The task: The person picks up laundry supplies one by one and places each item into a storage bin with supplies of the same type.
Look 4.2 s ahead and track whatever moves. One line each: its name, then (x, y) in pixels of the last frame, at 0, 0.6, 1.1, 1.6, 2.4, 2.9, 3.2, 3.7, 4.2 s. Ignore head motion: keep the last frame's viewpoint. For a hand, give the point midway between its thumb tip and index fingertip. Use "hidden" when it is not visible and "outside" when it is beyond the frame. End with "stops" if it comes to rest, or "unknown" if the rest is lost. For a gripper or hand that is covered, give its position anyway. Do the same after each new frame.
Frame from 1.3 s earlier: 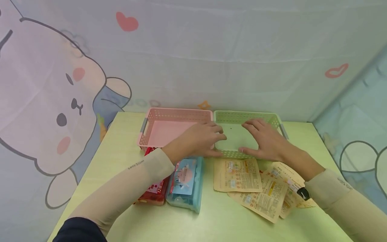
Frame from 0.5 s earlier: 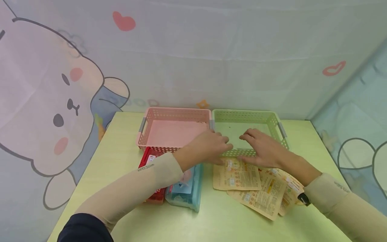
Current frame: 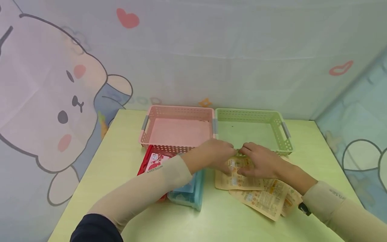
yellow laundry pouch: (238, 174) (238, 174) (238, 172) (238, 171) (240, 170) (240, 170) (239, 169) (237, 166) (240, 163)
left hand: (228, 163) (225, 167) (217, 169) (215, 168) (213, 168) (218, 166) (218, 165) (223, 163) (223, 161)
right hand: (234, 160) (231, 172) (230, 181) (227, 181) (228, 180) (232, 177) (234, 174) (237, 167) (243, 163)

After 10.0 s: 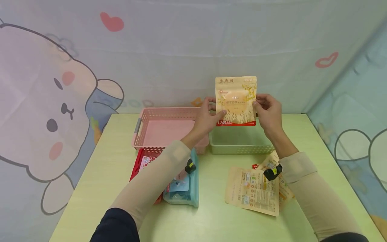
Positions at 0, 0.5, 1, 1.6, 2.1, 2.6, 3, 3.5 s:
yellow laundry pouch: (236, 101) (234, 109) (237, 113) (234, 121) (231, 124) (231, 125) (229, 126) (229, 127)
left hand: (219, 107) (218, 114) (220, 117) (215, 119) (215, 124) (215, 128) stops
right hand: (249, 100) (246, 107) (248, 110) (244, 118) (242, 121) (242, 122) (240, 123) (240, 125)

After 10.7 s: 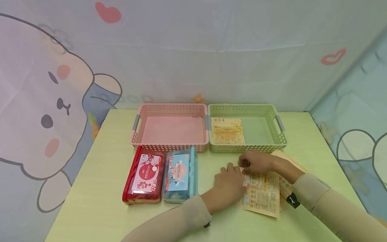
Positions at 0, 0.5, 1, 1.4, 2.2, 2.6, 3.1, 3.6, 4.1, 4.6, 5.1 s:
yellow laundry pouch: (253, 191) (255, 191) (255, 191) (256, 188) (255, 184) (255, 177) (254, 165) (252, 156) (250, 151) (246, 144) (239, 129)
left hand: (236, 177) (232, 173) (229, 173) (229, 167) (228, 160) (231, 159) (231, 154) (229, 154) (228, 149) (225, 141) (219, 126)
right hand: (237, 167) (240, 166) (241, 166) (241, 163) (241, 160) (245, 152) (247, 142) (250, 135) (251, 132) (250, 127) (252, 124)

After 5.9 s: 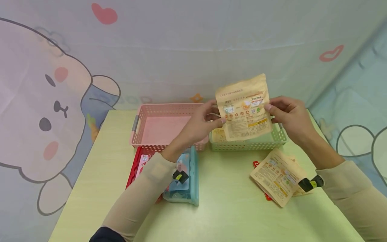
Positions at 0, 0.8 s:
yellow laundry pouch: (244, 108) (252, 97)
left hand: (222, 113) (227, 103)
right hand: (258, 107) (265, 99)

